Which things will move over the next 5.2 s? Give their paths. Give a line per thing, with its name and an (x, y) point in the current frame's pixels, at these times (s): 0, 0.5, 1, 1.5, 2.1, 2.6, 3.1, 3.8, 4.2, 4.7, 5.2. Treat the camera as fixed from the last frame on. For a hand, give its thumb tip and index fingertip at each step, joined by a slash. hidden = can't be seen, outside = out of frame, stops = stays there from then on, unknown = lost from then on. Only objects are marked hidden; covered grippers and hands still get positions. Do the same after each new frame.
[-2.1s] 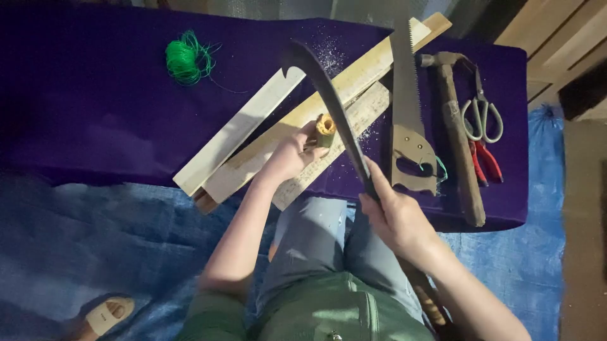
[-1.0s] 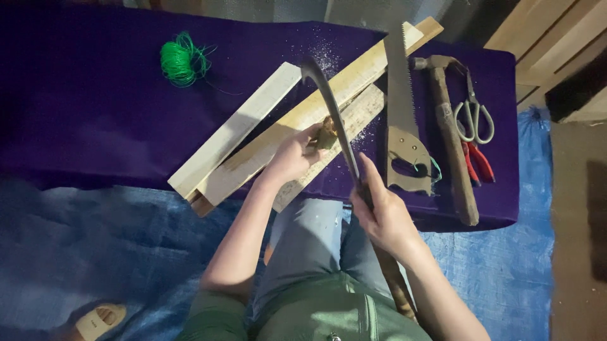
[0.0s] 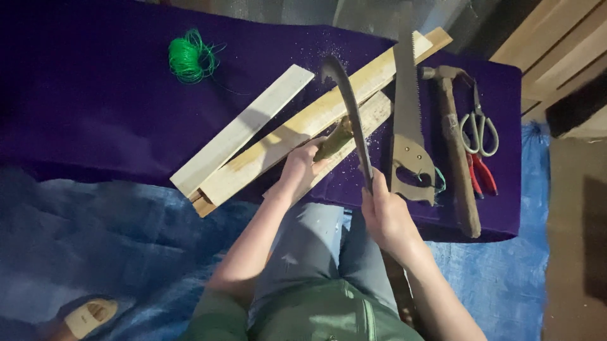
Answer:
hooked machete with wooden handle: (365, 163) (369, 166) (378, 165) (377, 167) (388, 167) (375, 172) (362, 178) (425, 175) (377, 173) (367, 168) (370, 163)
short bamboo piece: (333, 141) (335, 139) (341, 138) (334, 141) (344, 144) (333, 150) (325, 155) (365, 141) (335, 151) (334, 164) (349, 150)
left hand: (329, 159)/(327, 141) (332, 154)/(327, 137) (334, 150)/(325, 130) (328, 178)/(310, 154) (309, 189)/(296, 171) (309, 188)/(297, 172) (309, 188)/(296, 172) (310, 190)/(292, 183) (307, 192)/(295, 185) (313, 201)/(288, 176) (330, 169)/(326, 151)
right hand: (367, 196)/(365, 172) (368, 196)/(367, 183) (370, 201)/(377, 187) (373, 189)/(378, 179) (383, 201)/(390, 189) (372, 201)/(380, 195) (366, 204)/(369, 193) (411, 208)/(415, 202) (376, 205)/(386, 193) (363, 192)/(375, 184) (357, 164)/(360, 170)

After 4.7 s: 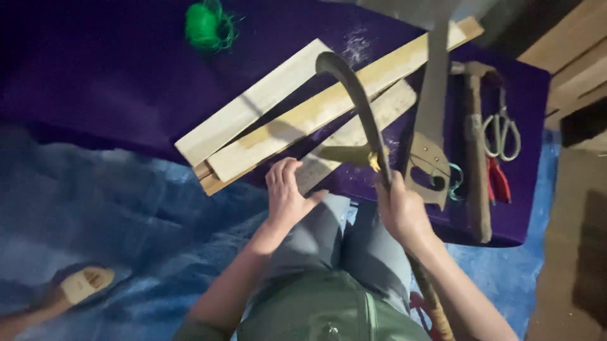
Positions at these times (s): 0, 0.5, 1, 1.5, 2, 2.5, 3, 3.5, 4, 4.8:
hooked machete with wooden handle: (382, 163) (389, 159) (401, 152) (425, 156) (379, 163) (402, 174) (363, 177) (358, 177) (358, 177) (343, 178)
short bamboo piece: (349, 155) (366, 143) (369, 136) (391, 136) (349, 160) (322, 122) (329, 134) (324, 135) (328, 138) (325, 143)
wide split bamboo half: hidden hidden (293, 131) (225, 96) (223, 91) stops
left hand: (322, 192)/(300, 164) (344, 160)/(342, 142) (320, 144)/(312, 138) (231, 100)/(224, 102) (347, 165)/(339, 151) (321, 135)/(313, 134) (326, 146)/(319, 143) (327, 148)/(322, 137) (335, 148)/(330, 146) (334, 153)/(329, 151)
right hand: (376, 187)/(389, 181) (375, 159)/(377, 165) (391, 147)/(389, 152) (416, 148)/(415, 152) (374, 171)/(366, 167) (397, 195)/(392, 161) (366, 208)/(366, 179) (362, 206)/(360, 178) (364, 209)/(362, 179) (357, 216)/(352, 179)

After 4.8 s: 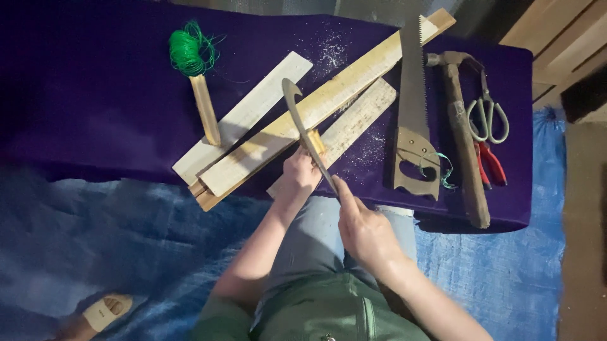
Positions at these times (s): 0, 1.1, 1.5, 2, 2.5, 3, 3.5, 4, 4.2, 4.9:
hooked machete with wooden handle: (328, 178) (361, 180) (364, 170) (346, 164) (345, 166) (340, 165) (352, 164) (354, 161) (332, 164) (359, 169)
short bamboo piece: (314, 147) (315, 143) (321, 150) (324, 149) (320, 149) (320, 147) (324, 146) (328, 142) (324, 136) (327, 132)
left hand: (324, 156)/(319, 154) (330, 163)/(317, 160) (336, 170)/(325, 165) (331, 162)/(321, 157) (326, 156)/(321, 150) (323, 164)/(313, 149) (304, 170)/(300, 152) (280, 163)/(270, 162) (303, 166)/(275, 147) (219, 118)/(215, 112)
right hand: (346, 214)/(337, 178) (353, 207)/(340, 200) (358, 188)/(356, 147) (340, 179)/(344, 138) (339, 183)/(344, 143) (338, 182)/(340, 144) (346, 186)/(348, 138) (343, 181)/(350, 135) (331, 186)/(336, 152) (350, 166)/(351, 130)

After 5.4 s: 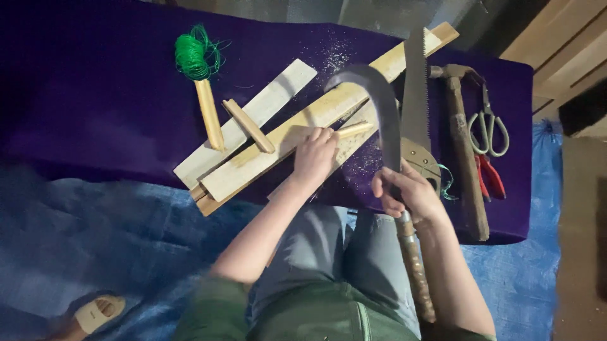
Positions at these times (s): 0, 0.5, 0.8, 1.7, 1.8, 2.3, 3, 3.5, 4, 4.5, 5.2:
hooked machete with wooden handle: (393, 175) (403, 174) (375, 176) (347, 179) (347, 179) (348, 181) (350, 177) (350, 177) (354, 178) (353, 174) (341, 172)
short bamboo piece: (349, 132) (306, 124) (307, 144) (327, 158) (327, 159) (326, 159) (330, 161) (330, 159) (332, 158) (326, 155) (325, 150)
left hand: (337, 149)/(336, 139) (314, 122)/(311, 127) (321, 145)/(311, 145) (337, 163)/(331, 160) (338, 165)/(332, 164) (338, 170)/(330, 165) (341, 162)/(334, 163) (341, 157)/(332, 159) (341, 158)/(334, 159) (311, 170)/(309, 153) (309, 164)/(294, 141)
right hand: (387, 172)/(379, 151) (394, 172)/(382, 142) (365, 175)/(354, 160) (350, 177)/(342, 149) (349, 179)/(343, 150) (349, 184)/(343, 153) (352, 185)/(347, 155) (353, 185)/(345, 153) (357, 185)/(348, 150) (357, 176)/(349, 143) (343, 174)/(340, 146)

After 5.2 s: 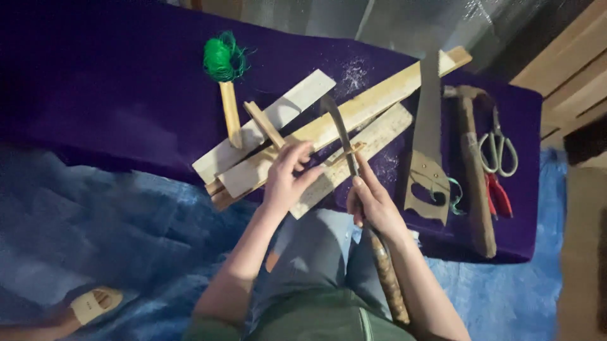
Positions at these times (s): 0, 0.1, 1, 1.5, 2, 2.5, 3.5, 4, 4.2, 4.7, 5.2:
hooked machete with wooden handle: (356, 178) (355, 181) (371, 186) (381, 180) (371, 184) (377, 182) (352, 187) (360, 189) (360, 188) (359, 186) (363, 192)
short bamboo piece: (343, 155) (343, 155) (371, 150) (371, 150) (343, 163) (345, 162) (337, 166) (338, 167) (338, 167) (338, 166) (340, 171)
thin bamboo strip: hidden hidden (311, 148) (284, 134) (291, 118) stops
left hand: (325, 168)/(312, 145) (335, 167)/(320, 135) (307, 135)/(307, 129) (268, 104)/(246, 107) (346, 171)/(347, 166) (334, 168)/(338, 163) (340, 170)/(344, 168) (340, 169)/(343, 168) (337, 170)/(341, 169) stops
right hand: (358, 180)/(356, 153) (356, 181)/(354, 152) (366, 171)/(366, 147) (378, 168)/(375, 145) (368, 179)/(367, 149) (376, 187)/(361, 171) (350, 202)/(355, 170) (366, 193)/(353, 165) (364, 192)/(354, 164) (362, 191)/(354, 164) (364, 200)/(357, 167)

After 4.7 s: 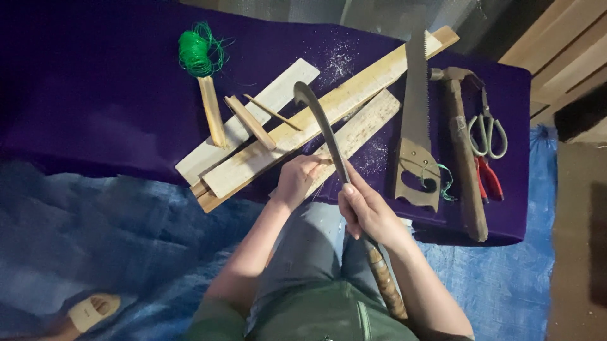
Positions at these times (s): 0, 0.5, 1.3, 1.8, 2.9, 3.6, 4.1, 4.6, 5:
hooked machete with wooden handle: (345, 182) (349, 188) (335, 179) (332, 184) (337, 189) (378, 181) (343, 181) (341, 176) (340, 169)
short bamboo piece: (323, 161) (325, 166) (318, 161) (320, 159) (332, 166) (298, 166) (304, 169) (318, 181) (327, 186)
left hand: (323, 164)/(328, 163) (324, 168)/(327, 167) (311, 174)/(310, 162) (301, 165)/(293, 150) (345, 163)/(348, 154) (273, 151)/(270, 128) (292, 153)/(288, 133) (304, 158)/(292, 145) (309, 156)/(298, 152)
right hand: (348, 187)/(339, 158) (350, 196)/(342, 162) (338, 182)/(329, 156) (331, 181)/(329, 157) (336, 198)/(343, 169) (376, 175)/(376, 152) (321, 181)/(330, 181) (324, 182)/(316, 167) (312, 167)/(310, 155)

